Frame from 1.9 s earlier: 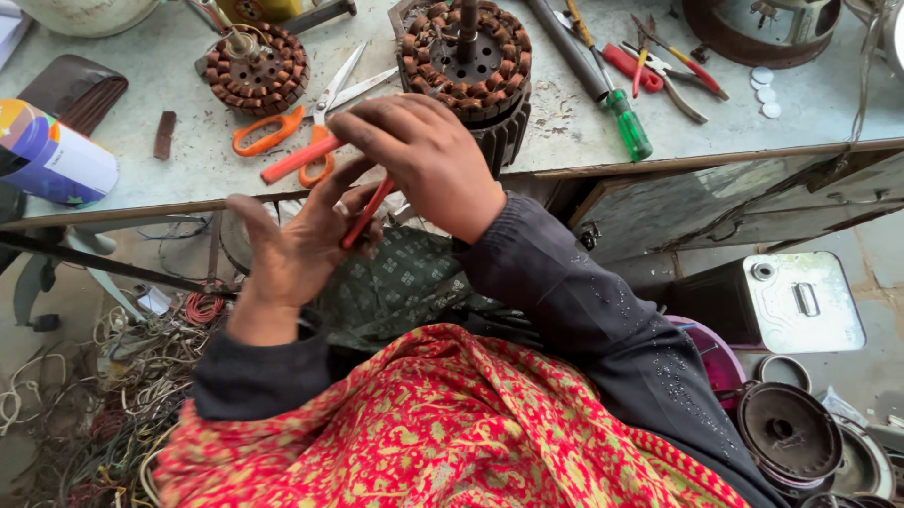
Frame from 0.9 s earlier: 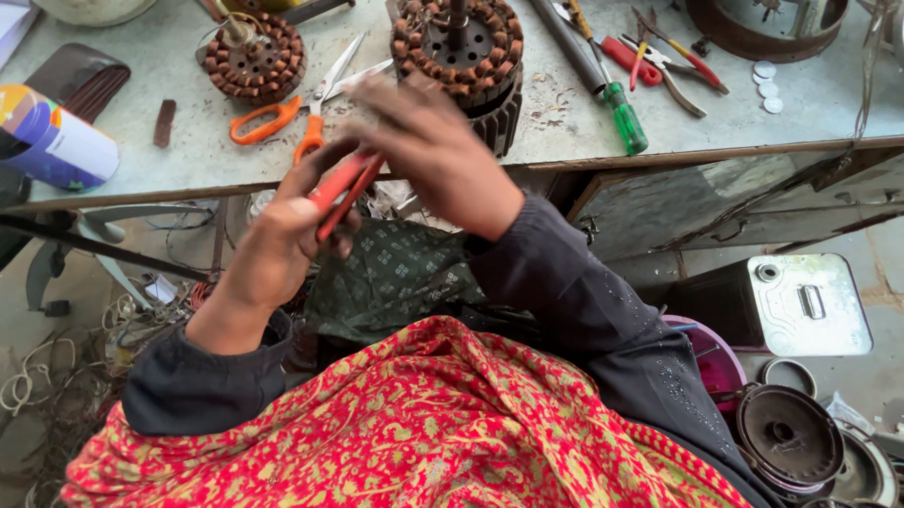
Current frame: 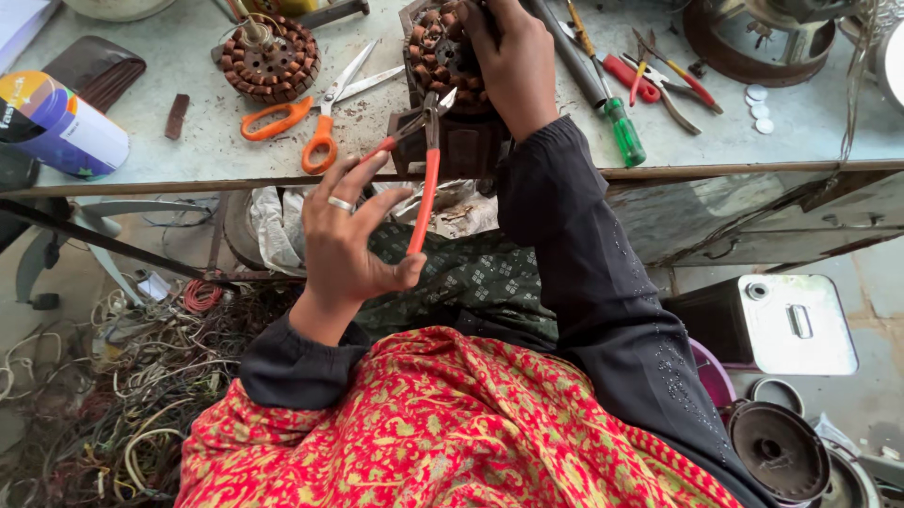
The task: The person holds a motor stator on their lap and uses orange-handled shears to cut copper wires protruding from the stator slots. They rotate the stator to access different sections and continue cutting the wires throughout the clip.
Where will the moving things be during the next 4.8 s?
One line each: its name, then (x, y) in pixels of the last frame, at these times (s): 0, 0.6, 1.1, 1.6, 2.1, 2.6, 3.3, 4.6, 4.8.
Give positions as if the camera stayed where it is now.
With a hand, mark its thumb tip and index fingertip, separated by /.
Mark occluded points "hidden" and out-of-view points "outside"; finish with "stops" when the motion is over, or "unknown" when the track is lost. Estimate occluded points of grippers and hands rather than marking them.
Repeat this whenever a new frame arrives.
red-handled cutting pliers: (420, 155) (352, 98) (368, 115) (437, 125) (447, 155) (393, 171) (260, 158) (426, 228) (523, 142)
orange-handled scissors: (322, 107) (322, 107) (322, 107) (322, 107) (322, 107) (322, 107) (322, 107) (322, 107) (311, 92)
copper-wound stator with long dark shaft: (446, 56) (443, 57) (441, 53) (462, 50) (462, 50) (483, 28) (445, 32) (416, 65) (414, 63)
left hand: (428, 254)/(404, 194) (270, 95)/(340, 100) (350, 130)/(364, 123) (427, 156)/(412, 123) (440, 172)/(448, 130) (471, 21)/outside (489, 16)/outside (441, 67)/(396, 1) (370, 139)/(327, 95)
right hand: (466, 7)/outside (469, 8)/outside (468, 13)/outside (487, 125)/(460, 77) (519, 160)/(441, 156) (528, 157)/(456, 146) (517, 202)/(492, 174) (560, 246)/(524, 201) (630, 147)/(620, 134)

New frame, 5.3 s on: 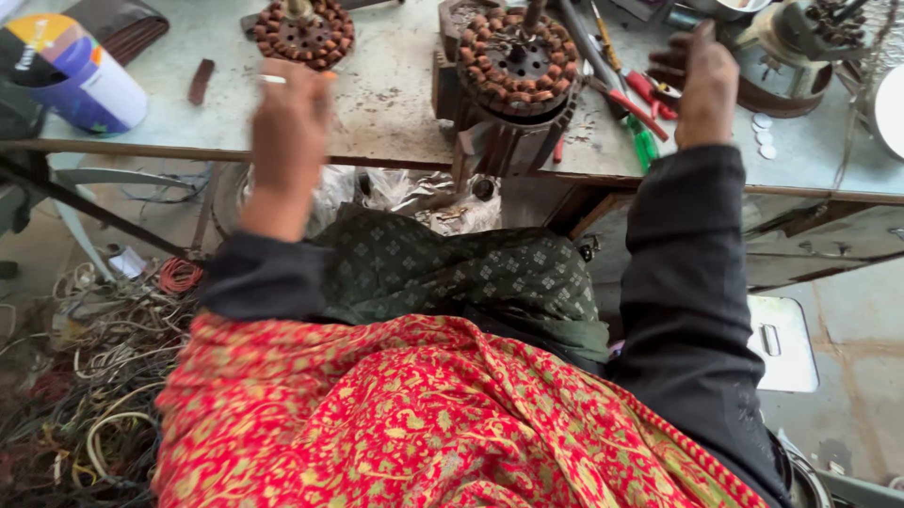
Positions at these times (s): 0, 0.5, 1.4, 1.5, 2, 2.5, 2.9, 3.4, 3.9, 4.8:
orange-handled scissors: (322, 87) (368, 122) (424, 187) (420, 187) (419, 201) (427, 211) (442, 205) (463, 218) (472, 219) (480, 213)
left hand: (325, 80)/(313, 82) (222, 125)/(230, 151) (332, 200)/(321, 203) (335, 201)/(323, 207) (343, 219)/(337, 223) (371, 242)/(359, 238) (392, 246)/(377, 240) (459, 288)/(424, 268) (465, 293)/(432, 279) (473, 283)/(434, 259)
right hand: (695, 35)/(664, 49) (608, 92)/(603, 64) (402, 254)/(391, 199) (396, 255)/(377, 213) (402, 247)/(373, 241) (415, 257)/(388, 250) (430, 255)/(405, 243) (443, 255)/(418, 245) (448, 260)/(424, 252) (460, 257)/(437, 246)

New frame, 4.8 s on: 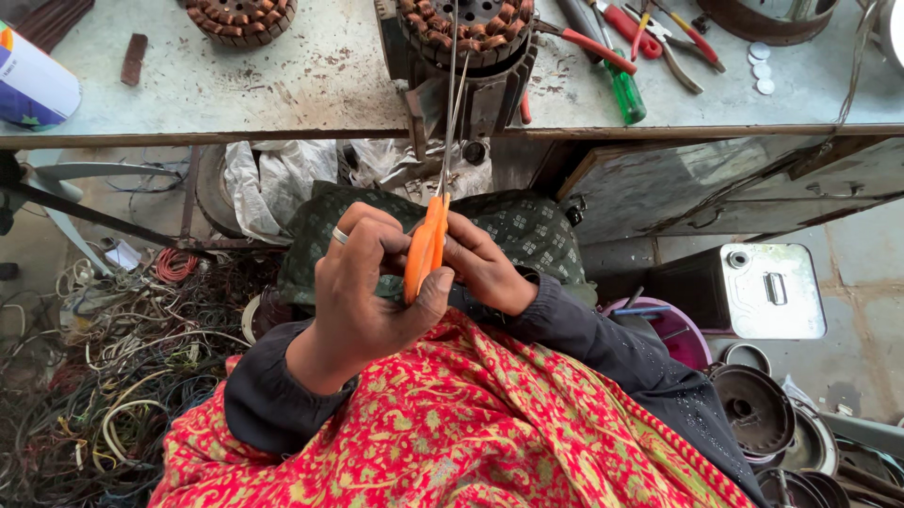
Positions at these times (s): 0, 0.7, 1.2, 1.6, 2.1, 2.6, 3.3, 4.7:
orange-handled scissors: (441, 198) (452, 197) (439, 187) (417, 181) (414, 193) (400, 191) (333, 155) (292, 118)
hammer with dark handle: (579, 21) (579, 21) (579, 21) (579, 21) (579, 21) (579, 21) (573, 1) outside
left hand: (448, 269)/(405, 249) (488, 287)/(443, 252) (465, 320)/(392, 193) (421, 275)/(423, 251) (392, 273)/(382, 217) (401, 300)/(349, 190) (231, 197)/(310, 159) (215, 134)/(279, 120)
right hand: (443, 237)/(419, 228) (443, 236)/(423, 229) (429, 229)/(404, 212) (415, 245)/(407, 220) (418, 214)/(387, 167) (398, 225)/(351, 156) (619, 68)/(598, 45) (607, 106)/(613, 70)

